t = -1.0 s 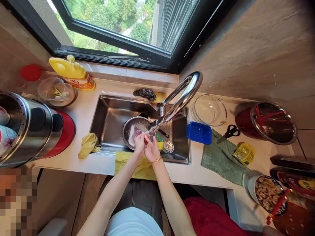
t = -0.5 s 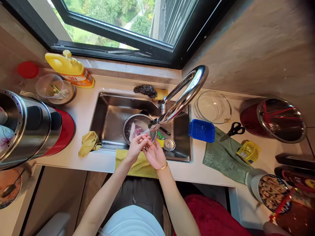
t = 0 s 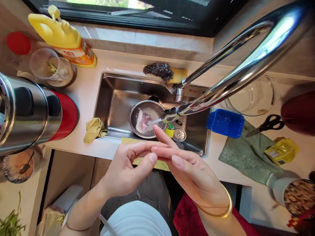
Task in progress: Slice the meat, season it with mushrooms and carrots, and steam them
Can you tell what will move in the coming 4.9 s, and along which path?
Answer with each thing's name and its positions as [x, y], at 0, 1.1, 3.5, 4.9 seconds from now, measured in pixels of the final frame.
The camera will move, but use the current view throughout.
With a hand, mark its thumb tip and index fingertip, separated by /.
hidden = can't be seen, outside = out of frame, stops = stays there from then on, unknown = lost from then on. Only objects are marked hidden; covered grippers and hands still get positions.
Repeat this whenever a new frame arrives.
left hand: [158, 153]/[168, 147] [164, 156]/[163, 147] [153, 111]/[153, 117] [120, 137]/[120, 135]
right hand: [173, 156]/[156, 148] [175, 154]/[161, 147] [168, 120]/[169, 119] [162, 144]/[160, 141]

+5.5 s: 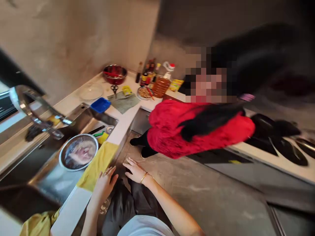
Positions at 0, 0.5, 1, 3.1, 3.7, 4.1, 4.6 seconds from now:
black kitchen knife: hidden hidden hidden [191, 105] [197, 111] [193, 115] [189, 115]
left hand: [116, 175]/[117, 168] [246, 201]/[250, 199] [259, 145]/[262, 144] [185, 107]/[184, 107] [180, 113]/[179, 113] [180, 110]/[180, 111] [177, 104]/[176, 101]
right hand: [126, 174]/[123, 164] [218, 202]/[216, 195] [240, 177]/[235, 172] [193, 112]/[191, 115] [199, 113]/[197, 118] [198, 118]/[197, 124] [195, 118]/[195, 123]

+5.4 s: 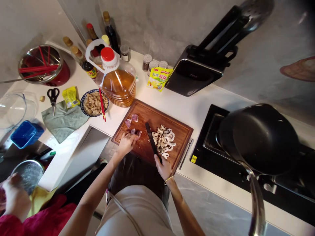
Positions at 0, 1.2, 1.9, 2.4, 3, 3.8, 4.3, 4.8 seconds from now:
black kitchen knife: hidden [151, 148] [147, 138] [148, 146] [148, 138] [144, 143] [146, 136] [149, 147]

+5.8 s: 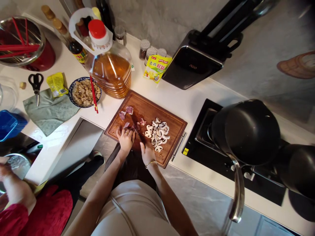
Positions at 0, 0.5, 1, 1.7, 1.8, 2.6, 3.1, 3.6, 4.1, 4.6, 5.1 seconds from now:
black kitchen knife: [138, 131] [140, 137] [141, 128] [141, 138] [141, 140] [136, 130] [140, 133] [142, 134] [141, 127] [139, 130] [139, 135]
right hand: [141, 143]/[142, 143] [144, 147]/[145, 147] [146, 141]/[144, 142] [144, 149]/[145, 151] [144, 150]/[145, 151] [140, 141]/[140, 144] [144, 145]/[145, 145] [144, 144]/[146, 142] [144, 139]/[145, 147] [142, 144]/[143, 151] [143, 147]/[143, 148]

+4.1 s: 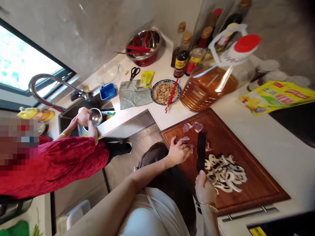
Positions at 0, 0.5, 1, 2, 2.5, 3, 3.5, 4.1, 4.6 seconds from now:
black kitchen knife: [201, 155] [197, 156] [193, 161] [188, 160] [189, 153] [191, 155] [192, 158] [191, 158] [196, 154]
left hand: [190, 152]/[192, 149] [189, 153]/[191, 150] [189, 154]/[189, 154] [188, 155]/[188, 154] [189, 155]/[189, 154] [190, 156]/[190, 153] [189, 155]/[190, 153] [189, 156]/[188, 155] [189, 156]/[188, 154]
right hand: [201, 170]/[193, 178] [197, 174]/[189, 180] [195, 178]/[190, 177] [185, 176]/[184, 179] [188, 171]/[187, 171] unknown

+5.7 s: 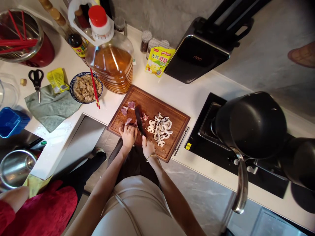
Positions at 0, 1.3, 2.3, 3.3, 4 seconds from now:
black kitchen knife: hidden hidden [138, 127] [142, 135] [141, 130]

